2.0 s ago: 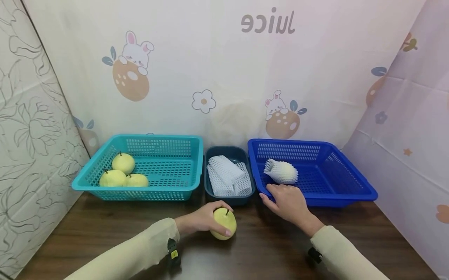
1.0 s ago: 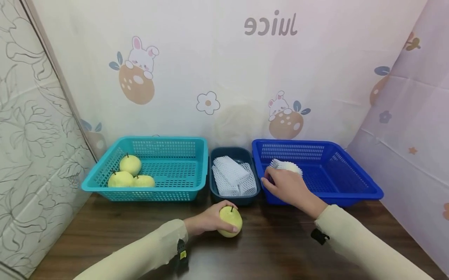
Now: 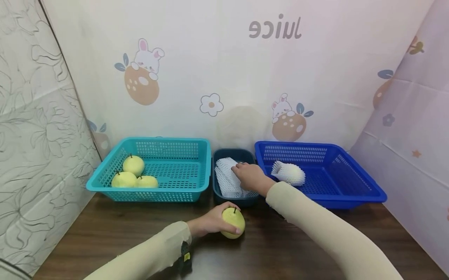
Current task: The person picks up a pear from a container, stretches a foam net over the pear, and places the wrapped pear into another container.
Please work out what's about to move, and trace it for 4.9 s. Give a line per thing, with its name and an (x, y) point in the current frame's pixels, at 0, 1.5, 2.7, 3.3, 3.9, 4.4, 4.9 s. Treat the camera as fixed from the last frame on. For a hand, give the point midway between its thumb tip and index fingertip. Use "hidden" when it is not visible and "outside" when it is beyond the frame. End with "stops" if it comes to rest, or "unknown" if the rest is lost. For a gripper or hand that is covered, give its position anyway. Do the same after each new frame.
white foam net: (229, 169) (248, 163) (260, 192) (254, 191) (247, 187) (240, 186) (229, 189)
left hand: (246, 221) (246, 221) (234, 195) (240, 188) (236, 178) (239, 180) (240, 184)
right hand: (243, 177) (264, 154) (280, 180) (272, 181) (269, 172) (249, 185) (253, 185)

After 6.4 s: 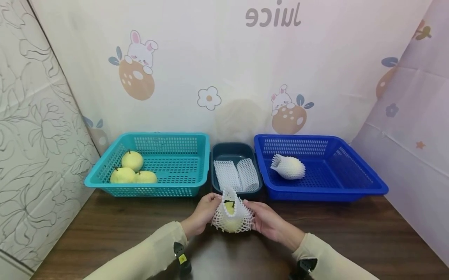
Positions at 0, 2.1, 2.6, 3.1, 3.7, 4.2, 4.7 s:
yellow pear: (232, 217) (232, 197) (230, 198) (229, 196) (230, 198) (236, 187) (271, 161)
white foam net: (232, 212) (231, 197) (230, 196) (228, 193) (230, 195) (235, 183) (270, 156)
left hand: (228, 200) (231, 189) (233, 189) (230, 187) (233, 190) (235, 190) (211, 178)
right hand: (248, 205) (240, 193) (242, 192) (247, 177) (234, 195) (243, 184) (278, 160)

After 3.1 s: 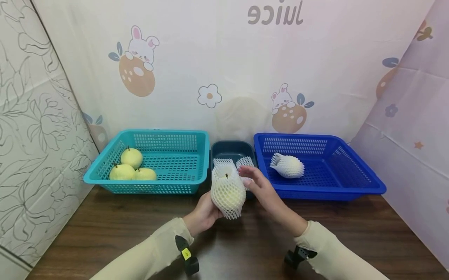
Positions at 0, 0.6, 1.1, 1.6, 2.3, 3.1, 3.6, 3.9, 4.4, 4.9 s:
yellow pear: (229, 194) (230, 196) (237, 185) (272, 159) (294, 166) (291, 173) (282, 176) stops
white foam net: (228, 191) (230, 192) (236, 181) (270, 155) (291, 163) (287, 170) (278, 174) stops
left hand: (230, 185) (233, 188) (235, 188) (211, 176) (204, 178) (205, 180) (205, 181) stops
right hand: (247, 176) (235, 193) (243, 182) (279, 159) (301, 165) (295, 173) (286, 177) (285, 176) (287, 173) (286, 171)

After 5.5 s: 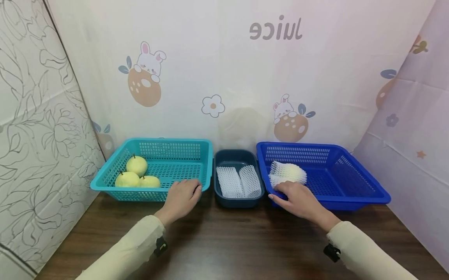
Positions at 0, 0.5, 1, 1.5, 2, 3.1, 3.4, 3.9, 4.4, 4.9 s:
yellow pear: (149, 184) (149, 184) (149, 184) (149, 184) (149, 184) (154, 182) (154, 181) (156, 173) (168, 166) (197, 180)
left hand: (207, 190) (208, 190) (199, 189) (163, 172) (157, 180) (161, 184) (162, 181) (165, 172) (180, 162) (210, 176)

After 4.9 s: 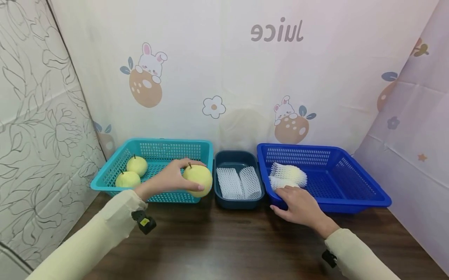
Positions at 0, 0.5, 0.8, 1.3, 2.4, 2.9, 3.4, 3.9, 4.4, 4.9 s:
yellow pear: (198, 180) (228, 218) (234, 226) (234, 228) stops
white foam net: (250, 182) (250, 182) (250, 182) (250, 182) (247, 180) (247, 176) (246, 174) (247, 166) (250, 173) (254, 185)
left hand: (211, 177) (243, 215) (249, 226) (248, 229) (248, 229) (249, 228) (248, 229) (248, 230) (248, 228) (241, 211)
right hand: (280, 202) (279, 202) (279, 202) (279, 202) (254, 189) (253, 187) (255, 171) (259, 159) (266, 164) (273, 175)

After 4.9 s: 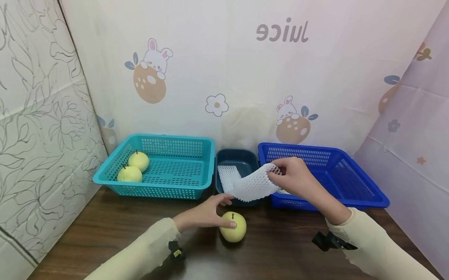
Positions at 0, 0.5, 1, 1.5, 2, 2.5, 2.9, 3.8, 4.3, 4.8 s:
white foam net: (255, 184) (253, 184) (244, 184) (235, 181) (242, 189) (231, 188) (232, 197) (234, 219) (233, 223) (233, 225)
left hand: (242, 209) (235, 190) (231, 175) (231, 173) (237, 176) (235, 180) (234, 183) (231, 209) (229, 211) (227, 213)
right hand: (274, 173) (273, 173) (263, 177) (260, 181) (245, 183) (249, 181) (246, 187) (248, 211) (250, 218) (249, 220)

